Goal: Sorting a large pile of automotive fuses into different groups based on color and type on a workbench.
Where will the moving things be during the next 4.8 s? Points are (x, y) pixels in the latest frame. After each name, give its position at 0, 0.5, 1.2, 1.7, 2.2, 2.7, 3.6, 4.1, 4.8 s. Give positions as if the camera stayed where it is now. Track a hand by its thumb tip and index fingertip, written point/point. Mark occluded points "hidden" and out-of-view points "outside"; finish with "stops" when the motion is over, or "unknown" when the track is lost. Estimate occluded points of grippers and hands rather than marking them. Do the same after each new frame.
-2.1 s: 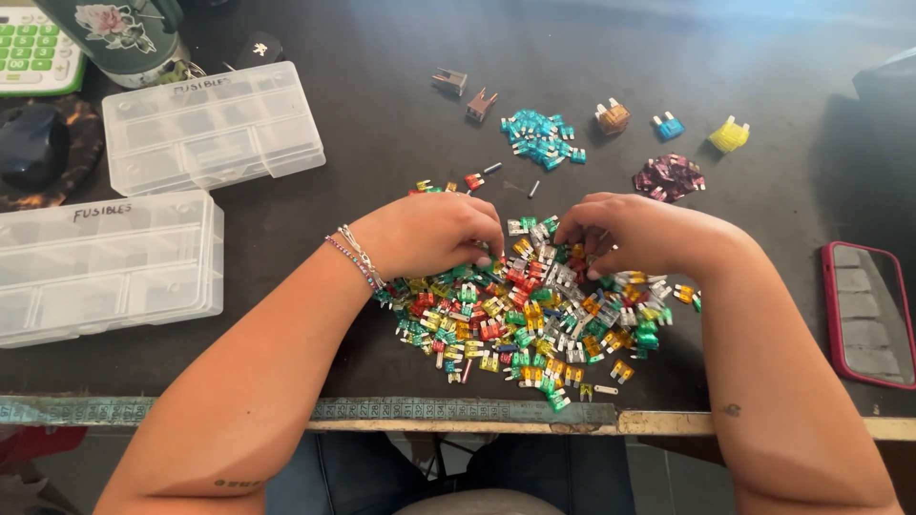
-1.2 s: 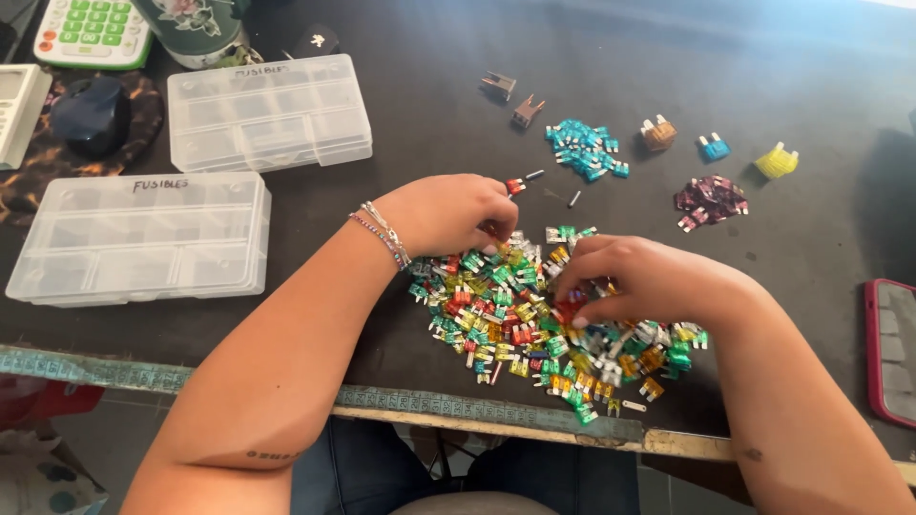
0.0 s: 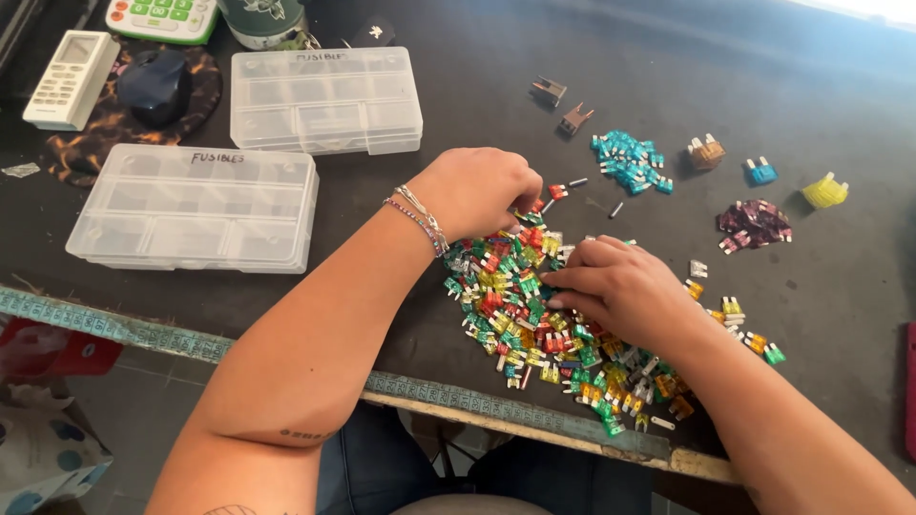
pile of mixed colored fuses: (558, 322) (557, 327) (581, 322) (581, 322) (581, 322) (572, 328) (563, 317) (580, 323) (580, 323)
small blue fuse: hidden hidden (598, 236) (670, 184) hidden hidden hidden hidden hidden
small blue fuse: hidden hidden (584, 241) (579, 194) (602, 142) hidden hidden hidden hidden
small blue fuse: hidden hidden hidden hidden hidden hidden (602, 346) (610, 299) hidden
left hand: (513, 227)/(518, 215) (524, 234)/(523, 222) (574, 252)/(569, 243) (567, 199)/(564, 193) (609, 152)/(613, 131) (579, 223)/(585, 201) (546, 158)/(542, 160) (583, 236)/(576, 230) (584, 228)/(580, 218)
right hand: (551, 300)/(554, 282) (551, 285)/(554, 275) (607, 234)/(607, 231) (685, 187)/(691, 178) (661, 208)/(661, 195) (616, 353)/(616, 338) (612, 350)/(611, 340) (622, 303)/(619, 293) (637, 228)/(637, 214)

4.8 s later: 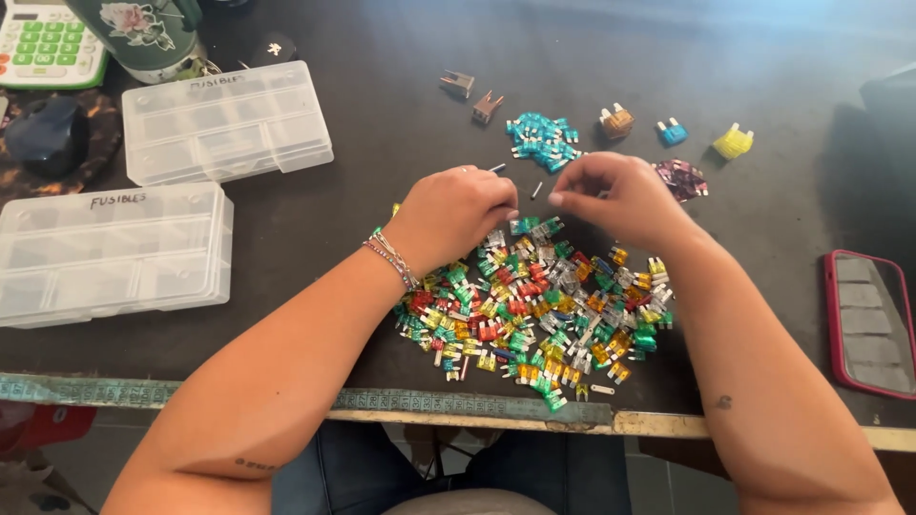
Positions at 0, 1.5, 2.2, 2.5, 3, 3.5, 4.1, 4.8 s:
pile of mixed colored fuses: (530, 308) (530, 308) (526, 310) (514, 315) (514, 306) (511, 308) (519, 306) (528, 315)
left hand: (508, 213)/(503, 204) (457, 242)/(455, 216) (492, 280)/(497, 244) (496, 247)/(490, 227) (444, 269)/(418, 241) (409, 184)/(403, 175) (445, 192)/(445, 184) (490, 288)/(494, 249)
right hand: (556, 205)/(554, 192) (610, 204)/(597, 196) (590, 309)/(589, 281) (537, 331)/(507, 269) (566, 323)/(550, 315) (534, 300)/(500, 247) (560, 266)/(542, 238) (574, 303)/(563, 261)

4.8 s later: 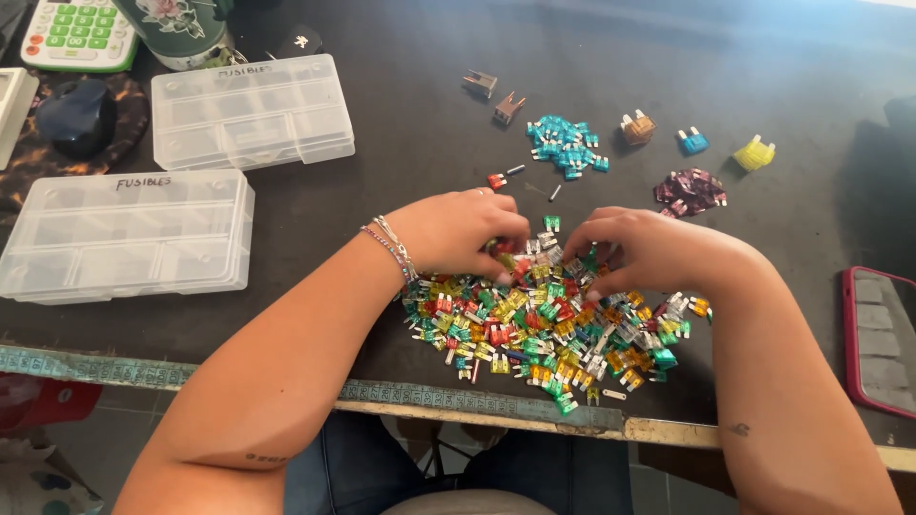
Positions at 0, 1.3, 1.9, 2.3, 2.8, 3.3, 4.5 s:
small gray fuse: hidden hidden hidden (567, 251) (584, 237) (647, 205) hidden
left hand: (504, 288)/(509, 249) (517, 258)/(516, 245) (510, 241)/(508, 235) (507, 235)/(506, 234) (513, 268)/(508, 244) (508, 274)/(506, 250) (511, 226)/(515, 201)
right hand: (589, 307)/(579, 265) (574, 282)/(571, 261) (554, 269)/(556, 262) (571, 246)/(572, 247) (590, 233)/(590, 233) (655, 202)/(654, 204) (566, 220)/(563, 211)

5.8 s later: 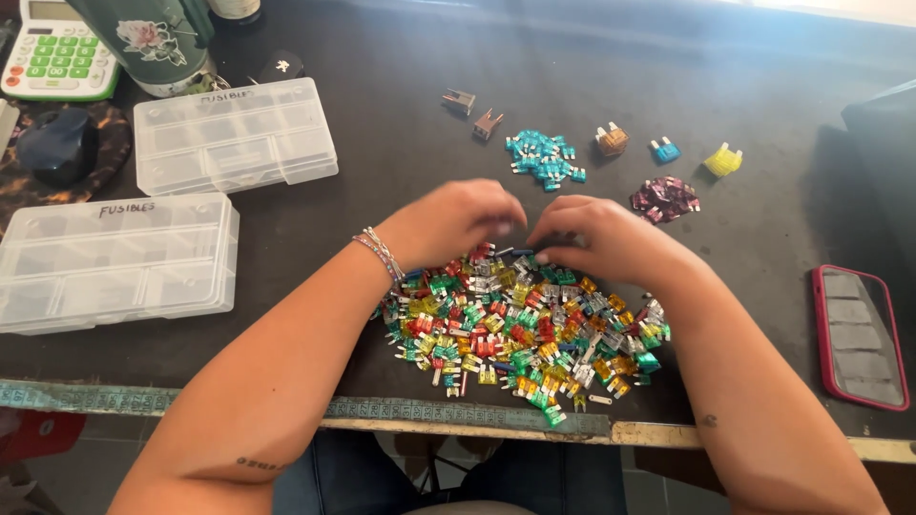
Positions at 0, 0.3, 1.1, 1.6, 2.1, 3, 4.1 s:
small clear fuse: (504, 229) (447, 170) stops
small clear fuse: hidden hidden hidden hidden (615, 247) (550, 225) (541, 226)
left hand: (508, 230)/(517, 226) (451, 177)/(454, 163) (484, 195)/(488, 182) (515, 230)/(509, 221) (439, 170)/(436, 164) (538, 226)/(534, 214) (539, 217)/(519, 215)
right hand: (539, 259)/(530, 242) (527, 272)/(525, 255) (535, 259)/(535, 249) (540, 245)/(541, 232) (620, 258)/(617, 229) (553, 226)/(560, 217) (543, 232)/(530, 206)

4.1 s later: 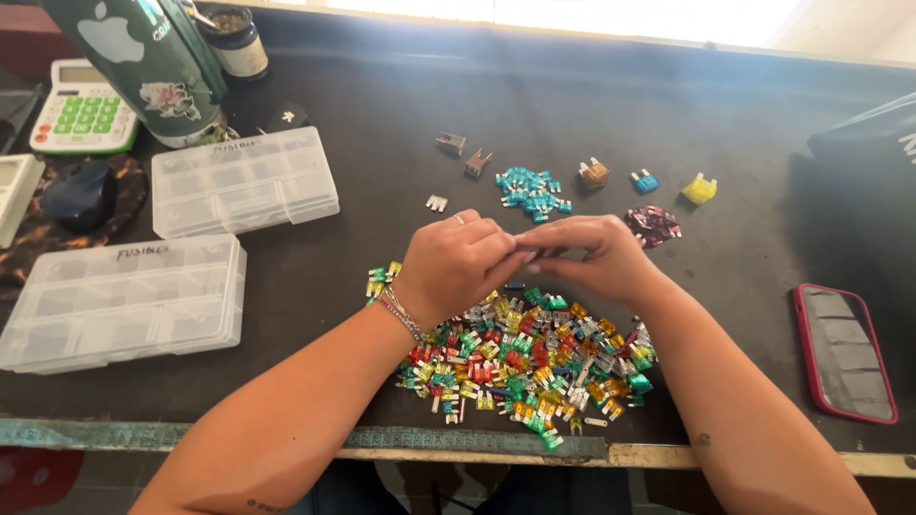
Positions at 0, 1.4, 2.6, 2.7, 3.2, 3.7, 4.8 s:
small clear fuse: (527, 257) hidden hidden hidden (430, 198) stops
left hand: (524, 249)/(506, 248) (459, 208)/(446, 211) (486, 239)/(481, 232) (494, 248)/(486, 240) (502, 264)/(489, 255) (498, 286)/(488, 277) (505, 280)/(507, 273)
right hand: (530, 264)/(517, 240) (515, 280)/(509, 207) (520, 325)/(522, 314) (523, 348)/(526, 326) (522, 345)/(526, 325) (527, 334)/(529, 313) (548, 323)/(539, 298)

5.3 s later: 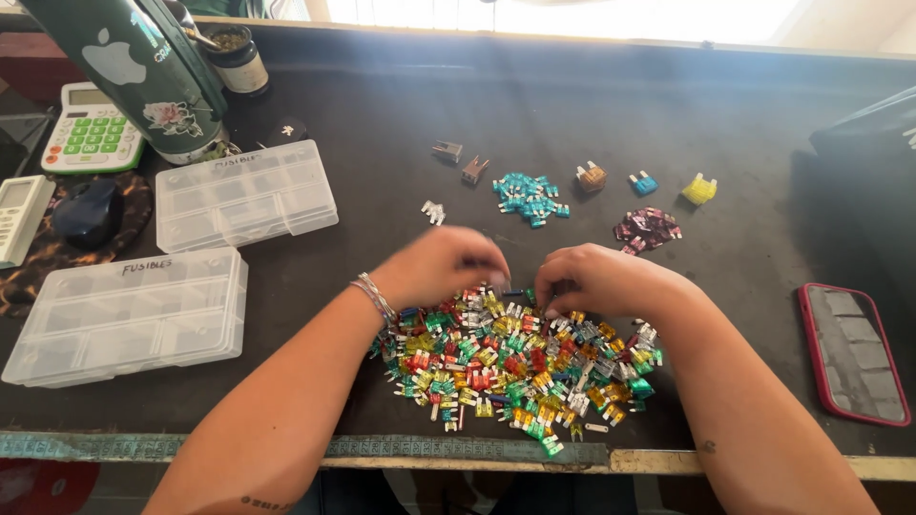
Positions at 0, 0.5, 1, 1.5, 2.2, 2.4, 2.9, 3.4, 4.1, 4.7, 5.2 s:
small tan fuse: (499, 283) (388, 244) stops
small clear fuse: hidden hidden (515, 263) (511, 253) (434, 204) stops
small clear fuse: hidden hidden hidden hidden hidden hidden hidden (554, 321) (524, 287) stops
left hand: (500, 278)/(510, 273) (388, 238)/(390, 234) (510, 283)/(514, 247) (499, 246)/(501, 244) (422, 199)/(425, 199) (419, 206)/(431, 194) (437, 220)/(438, 185) (486, 249)/(493, 226) (518, 290)/(510, 288) (524, 279)/(527, 274) (524, 279)/(524, 279)
right hand: (546, 322)/(547, 307) (540, 302)/(540, 289) (529, 261)/(528, 250) (524, 258)/(518, 245) (537, 277)/(532, 245) (540, 299)/(525, 278) (569, 322)/(563, 307) (561, 327)/(556, 313) (529, 288)/(529, 272) (552, 253)/(548, 223) (551, 263)/(549, 237)

